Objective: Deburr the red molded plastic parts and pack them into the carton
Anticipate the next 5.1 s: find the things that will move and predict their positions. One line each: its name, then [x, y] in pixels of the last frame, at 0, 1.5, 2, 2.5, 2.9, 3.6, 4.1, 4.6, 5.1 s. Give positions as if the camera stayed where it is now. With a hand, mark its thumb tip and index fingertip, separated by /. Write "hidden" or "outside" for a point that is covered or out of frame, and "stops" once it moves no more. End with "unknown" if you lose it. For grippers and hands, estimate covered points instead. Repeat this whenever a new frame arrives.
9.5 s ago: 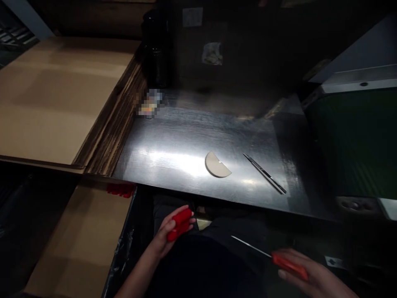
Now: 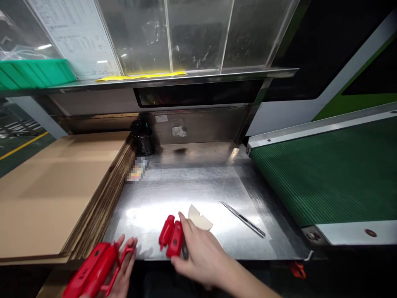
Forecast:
red molded plastic part: [92, 272] hidden hidden outside outside [206, 289] outside outside outside
red molded plastic part: [172, 236] hidden [171, 210] stops

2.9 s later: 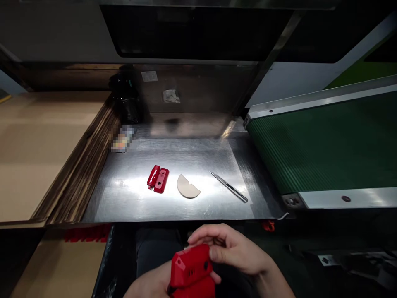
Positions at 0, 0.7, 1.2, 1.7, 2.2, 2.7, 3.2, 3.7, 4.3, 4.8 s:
red molded plastic part: [193, 273] [191, 244] [174, 264] [176, 263] [194, 276] outside outside outside outside outside
slim metal craft knife: [229, 187] [229, 187] [229, 187] [229, 187] [225, 184] [212, 272] [206, 285] [206, 289] hidden hidden
left hand: outside/[216, 279] [213, 283]/[178, 213] outside/[163, 223] outside/[161, 217] outside/[188, 236] outside/[192, 268] outside/[192, 277] outside/[191, 276] outside/[198, 286] outside/[200, 287]
right hand: [207, 251]/[190, 242] [213, 227]/[198, 215] [268, 269]/[236, 219] [235, 232]/[224, 223] [221, 180]/[222, 181] [209, 273]/[214, 297] [198, 288]/outside [200, 287]/outside outside outside

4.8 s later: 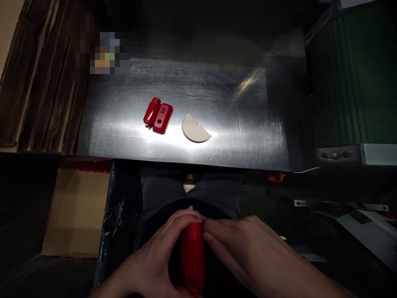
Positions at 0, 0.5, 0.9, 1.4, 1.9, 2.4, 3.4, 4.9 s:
red molded plastic part: [193, 257] [194, 256] [195, 251] [139, 190] [147, 161] [156, 159] [153, 159] [180, 188]
slim metal craft knife: hidden hidden [232, 197] [253, 133] stops
beige half-round pad: [195, 130] [195, 130] [195, 130] [194, 130] [175, 167] [182, 164] [179, 170] [215, 129]
left hand: outside/[200, 221] outside/[200, 219] outside/[204, 213] [111, 194]/[145, 161] [145, 171]/[144, 145] [164, 168]/[146, 149] [163, 166]/[147, 148] [167, 180]/[187, 174]
right hand: [206, 238]/[211, 255] [205, 226]/[217, 250] [220, 192]/[220, 202] [207, 129]/[209, 122] [175, 168]/[175, 172] [181, 170]/[179, 173] [178, 171]/[178, 171] [261, 164]/[261, 166]

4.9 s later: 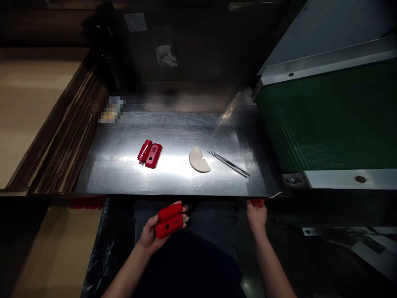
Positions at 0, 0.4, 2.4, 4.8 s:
red molded plastic part: [169, 221] [160, 215] [169, 226] [59, 222]
red-handled metal poker: [257, 203] [271, 242] [236, 244] hidden
left hand: [157, 213]/[177, 205] [154, 206]/[165, 203] [168, 218]/[179, 212] [51, 226]/[52, 228]
right hand: [248, 191]/[249, 192] [266, 240]/[260, 223] [237, 249]/[236, 248] unknown

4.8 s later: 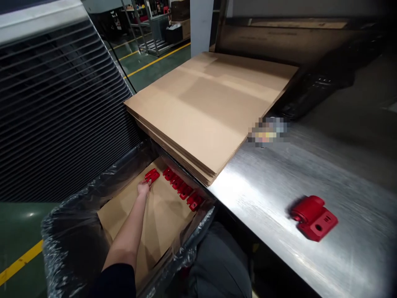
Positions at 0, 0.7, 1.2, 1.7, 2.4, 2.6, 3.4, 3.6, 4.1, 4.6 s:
red molded plastic part: [313, 218] [313, 218] [313, 218] outside outside outside outside outside outside outside
left hand: [149, 175]/[147, 176] [159, 168]/[156, 168] [166, 190]/[166, 195] outside unknown

